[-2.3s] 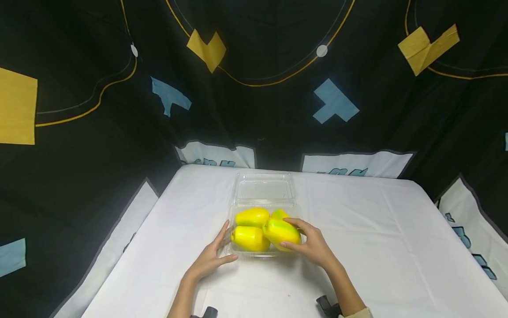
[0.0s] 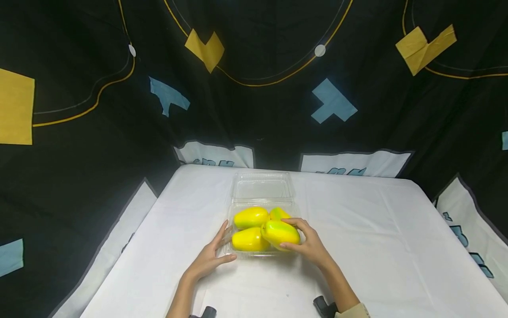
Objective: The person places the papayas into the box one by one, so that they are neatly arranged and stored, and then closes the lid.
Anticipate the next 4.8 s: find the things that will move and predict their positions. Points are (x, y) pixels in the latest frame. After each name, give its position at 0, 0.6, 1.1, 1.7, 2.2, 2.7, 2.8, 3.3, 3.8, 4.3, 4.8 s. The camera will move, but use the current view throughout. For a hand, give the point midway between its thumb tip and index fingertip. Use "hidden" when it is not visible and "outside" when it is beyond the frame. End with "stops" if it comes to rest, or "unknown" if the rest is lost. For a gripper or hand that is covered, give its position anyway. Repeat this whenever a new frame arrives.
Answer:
left hand: (226, 236) (227, 236) (227, 236) (227, 236) (227, 236) (227, 236) (227, 237) (220, 224) (223, 185) (223, 174) (229, 182)
right hand: (275, 231) (273, 233) (273, 236) (275, 234) (275, 236) (275, 236) (275, 236) (285, 225) (296, 185) (293, 177) (289, 186)

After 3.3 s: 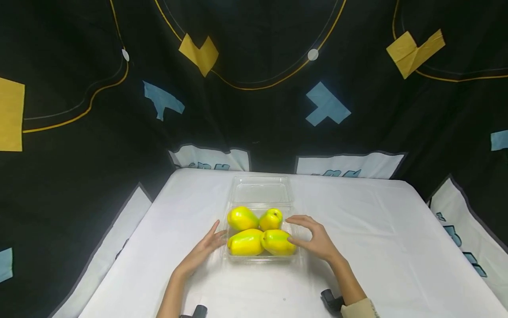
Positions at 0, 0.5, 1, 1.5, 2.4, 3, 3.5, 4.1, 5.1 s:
clear plastic box with hinged lid: (261, 220) (261, 220) (261, 220) (261, 220) (262, 217) (262, 214) (263, 219) (263, 231) (263, 235)
left hand: (216, 228) (218, 189) (218, 178) (225, 185) (223, 177) (220, 169) (216, 171) (214, 204) (216, 240)
right hand: (280, 228) (291, 188) (289, 180) (285, 189) (287, 180) (291, 170) (298, 172) (299, 204) (297, 238)

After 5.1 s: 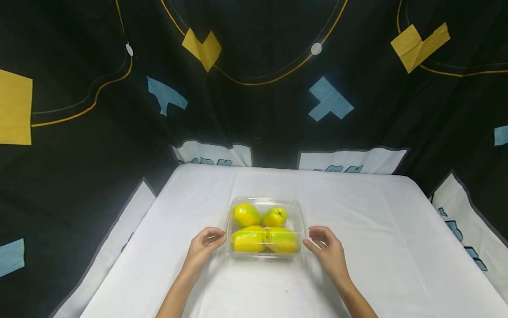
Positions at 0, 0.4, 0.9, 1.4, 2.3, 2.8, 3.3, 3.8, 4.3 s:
left hand: (219, 234) (218, 235) (223, 247) stops
right hand: (300, 233) (300, 236) (298, 245) stops

